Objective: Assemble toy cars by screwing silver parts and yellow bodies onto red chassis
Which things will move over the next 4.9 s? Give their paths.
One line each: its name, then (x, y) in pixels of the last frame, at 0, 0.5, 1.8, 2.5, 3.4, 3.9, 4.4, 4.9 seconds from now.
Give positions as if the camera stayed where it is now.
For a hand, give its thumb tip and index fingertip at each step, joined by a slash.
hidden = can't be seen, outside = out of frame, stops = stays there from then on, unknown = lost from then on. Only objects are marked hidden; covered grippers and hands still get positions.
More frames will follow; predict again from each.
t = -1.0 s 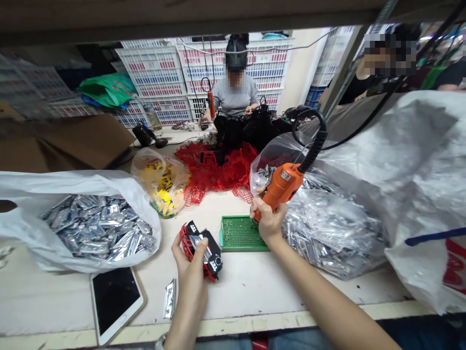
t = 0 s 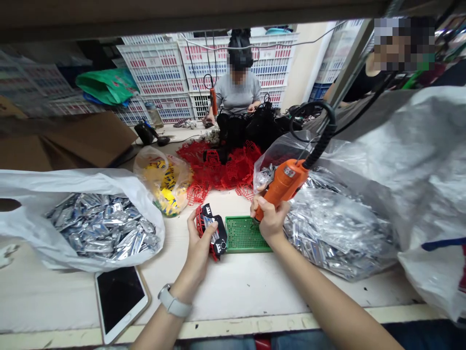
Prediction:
orange electric screwdriver: (282, 188) (278, 190) (278, 188) (273, 188) (285, 183) (276, 186) (300, 181) (284, 190)
right hand: (259, 197)/(259, 191) (255, 199)/(256, 196) (234, 198)/(237, 187) (226, 198)/(232, 188) (261, 192)/(261, 187) (253, 196)/(253, 192) (266, 192)/(267, 185) (248, 201)/(248, 191)

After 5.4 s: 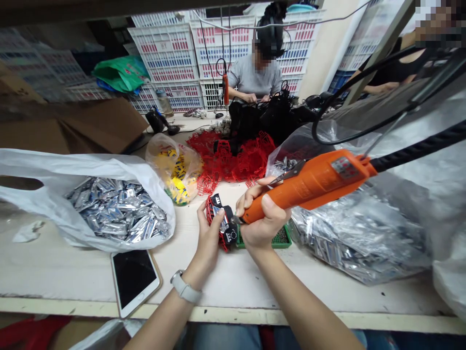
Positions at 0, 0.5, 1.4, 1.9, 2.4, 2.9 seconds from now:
orange electric screwdriver: (307, 185) (299, 185) (330, 171) (369, 166) (396, 151) (396, 151)
red and black toy car chassis: (222, 222) (222, 223) (225, 218) (246, 230) (248, 229) (278, 250)
left hand: (222, 208)/(211, 199) (221, 209)/(209, 201) (222, 212)/(203, 196) (258, 232)/(237, 213) (240, 220)/(240, 210) (251, 257)/(231, 214)
right hand: (260, 196)/(260, 184) (250, 200)/(253, 187) (293, 191)/(301, 179) (351, 212)/(388, 181) (264, 249)/(267, 223) (304, 246)/(284, 241)

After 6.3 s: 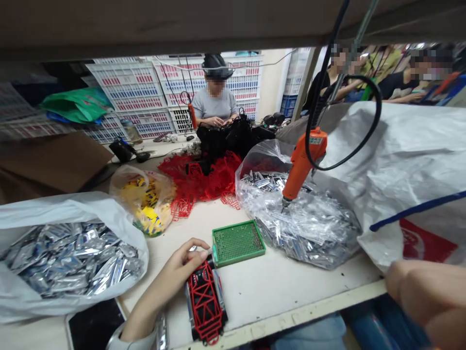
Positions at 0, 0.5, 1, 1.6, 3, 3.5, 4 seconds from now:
red and black toy car chassis: (206, 298) (206, 294) (205, 295) (210, 265) (218, 257) (180, 217) (210, 223)
yellow toy car body with blue markings: hidden hidden hidden (210, 238) (221, 226) (231, 221) (236, 206)
left hand: (209, 249)/(208, 251) (209, 247)/(207, 253) (207, 245)/(205, 250) (195, 212)/(204, 220) (221, 253)/(211, 212) (178, 220)/(163, 210) (208, 233)/(203, 217)

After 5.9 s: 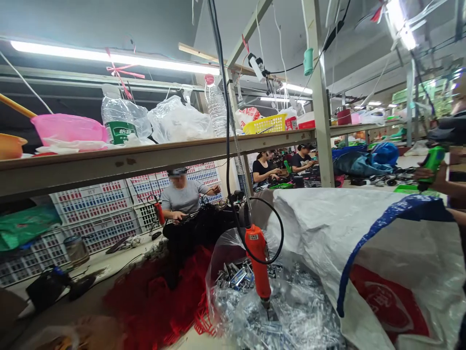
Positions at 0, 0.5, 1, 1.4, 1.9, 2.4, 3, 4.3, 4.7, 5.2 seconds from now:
orange electric screwdriver: (258, 262) (258, 262) (258, 262) (258, 262) (258, 262) (254, 261) (221, 315) (207, 328) (196, 310) (187, 316)

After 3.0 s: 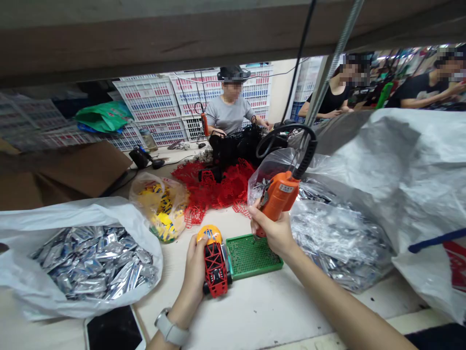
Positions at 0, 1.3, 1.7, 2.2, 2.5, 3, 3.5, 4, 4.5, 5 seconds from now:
orange electric screwdriver: (277, 201) (260, 205) (257, 189) (246, 191) (244, 191) (246, 192) (260, 207) (257, 208) (265, 199) (255, 200)
left hand: (209, 233)/(207, 239) (216, 235)/(209, 230) stops
right hand: (246, 205)/(252, 210) (235, 206)/(242, 213) (229, 185)/(235, 192) (218, 191)/(225, 196) (216, 193)/(222, 198) (221, 191)/(226, 197) (236, 209)/(242, 215) (234, 212)/(239, 217) (234, 198)/(239, 205) (225, 202)/(232, 207)

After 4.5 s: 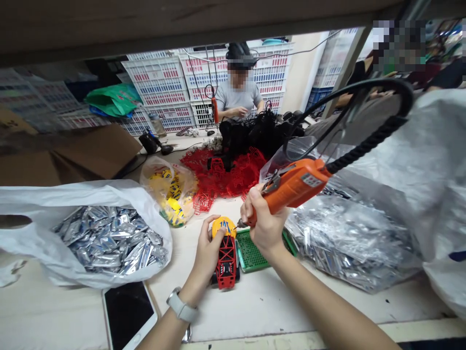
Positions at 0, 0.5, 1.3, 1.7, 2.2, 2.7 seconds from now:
orange electric screwdriver: (289, 190) (276, 190) (275, 201) (271, 203) (303, 187) (266, 191)
right hand: (250, 187)/(254, 195) (240, 191)/(245, 197) (244, 203)/(250, 210) (243, 203)/(249, 211) (257, 184)/(261, 193) (230, 191)/(237, 197)

